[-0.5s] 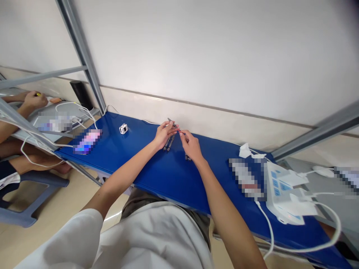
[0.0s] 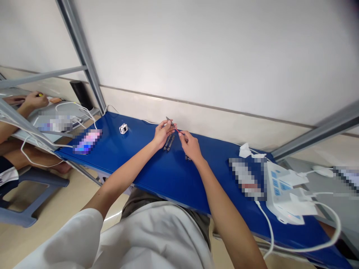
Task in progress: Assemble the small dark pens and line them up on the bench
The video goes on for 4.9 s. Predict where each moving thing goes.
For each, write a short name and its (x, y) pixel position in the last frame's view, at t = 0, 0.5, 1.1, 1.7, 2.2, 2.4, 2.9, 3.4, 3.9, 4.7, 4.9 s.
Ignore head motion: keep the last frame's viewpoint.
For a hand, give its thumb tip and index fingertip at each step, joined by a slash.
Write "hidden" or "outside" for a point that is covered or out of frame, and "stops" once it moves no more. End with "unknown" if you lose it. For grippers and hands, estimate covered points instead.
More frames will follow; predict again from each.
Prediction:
dark pen barrel: (169, 121) (167, 120) (169, 121) (174, 125) stops
left hand: (172, 120)/(172, 120) (169, 119)/(170, 119) (171, 119)/(172, 120) (179, 126)/(178, 126) (182, 129)/(182, 129) (182, 130)/(182, 129) (182, 129)/(182, 128) (182, 128)/(179, 128) (181, 127)/(181, 127) (180, 127)/(181, 127) (180, 126)/(179, 129)

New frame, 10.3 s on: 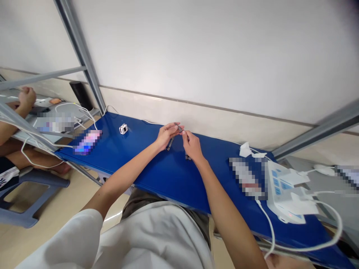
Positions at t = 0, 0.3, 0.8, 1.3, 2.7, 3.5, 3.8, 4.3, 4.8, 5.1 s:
dark pen barrel: (177, 126) (176, 126) (175, 126) (169, 125) (167, 124) (163, 122) (162, 122) (163, 126) (160, 125) (164, 123)
left hand: (180, 125)/(180, 124) (178, 126)/(178, 126) (179, 125)/(177, 127) (172, 120)/(171, 126) (169, 118)/(171, 121) (160, 115)/(163, 116) (158, 115)/(161, 115) (168, 117)/(169, 119) (162, 113)/(164, 114) (168, 116)/(169, 116)

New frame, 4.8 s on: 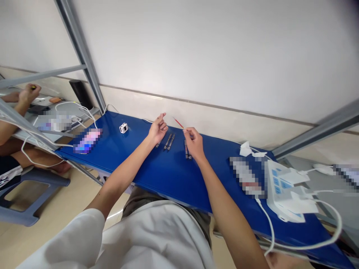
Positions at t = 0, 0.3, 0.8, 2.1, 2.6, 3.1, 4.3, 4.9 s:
dark pen with clear end: (191, 136) (191, 136) (190, 136) (189, 137) (189, 136) (197, 140) (197, 127) (194, 128)
left hand: (164, 113)/(165, 113) (170, 115)/(171, 115) (172, 116)/(172, 117) (170, 117)/(169, 121) (170, 115)/(167, 122) (169, 116)/(169, 121) stops
right hand: (185, 130)/(184, 133) (184, 130)/(183, 133) (184, 131)/(183, 133) (179, 133)/(183, 133) (179, 132)/(183, 133) (193, 128)/(196, 133) (197, 128)/(200, 126) (195, 127)/(197, 127)

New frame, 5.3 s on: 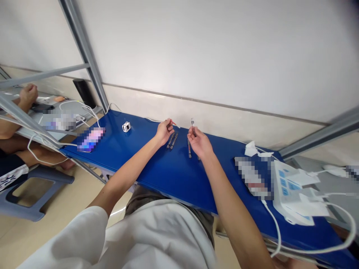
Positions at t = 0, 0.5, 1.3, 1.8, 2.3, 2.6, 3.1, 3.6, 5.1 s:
dark pen barrel: (168, 124) (173, 125) (166, 118) (176, 124) (178, 127) (174, 123) (171, 123) (171, 124) hidden
red pen refill: (175, 124) (177, 122) (170, 116) hidden hidden hidden hidden hidden hidden
dark pen with clear end: (193, 127) (187, 129) (180, 126) (186, 128) (186, 130) (186, 129) (195, 129) (190, 130) (191, 127)
left hand: (172, 116)/(171, 121) (179, 118)/(178, 123) (175, 112)/(175, 117) (186, 122)/(186, 126) (190, 128)/(186, 133) (183, 120)/(181, 125) (173, 117)/(176, 118) (174, 118)/(176, 118) (185, 126)/(186, 124)
right hand: (193, 127)/(196, 126) (187, 128)/(189, 127) (185, 129)/(187, 128) (190, 126)/(189, 129) (191, 126)/(190, 132) (186, 128)/(187, 128) (194, 124)/(192, 127) (184, 129)/(186, 126) (193, 126)/(194, 127)

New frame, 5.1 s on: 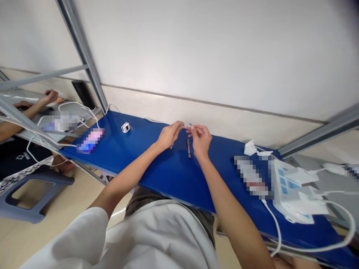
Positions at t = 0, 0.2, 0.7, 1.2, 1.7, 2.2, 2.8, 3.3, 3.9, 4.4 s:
left hand: (184, 126)/(185, 124) (184, 128)/(187, 124) (184, 129)/(189, 125) (186, 128)/(189, 124) (184, 122)/(184, 123) (182, 121)/(182, 123) (188, 125)/(187, 126) (174, 116)/(176, 123) (182, 120)/(181, 127) (177, 118)/(178, 125)
right hand: (192, 126)/(193, 127) (192, 130)/(192, 129) (191, 126)/(192, 127) (191, 127)/(192, 127) (189, 126)/(189, 127) (187, 128)/(188, 127) (187, 128)/(187, 127) (187, 128)/(187, 129) (180, 131)/(182, 128) (194, 125)/(196, 127)

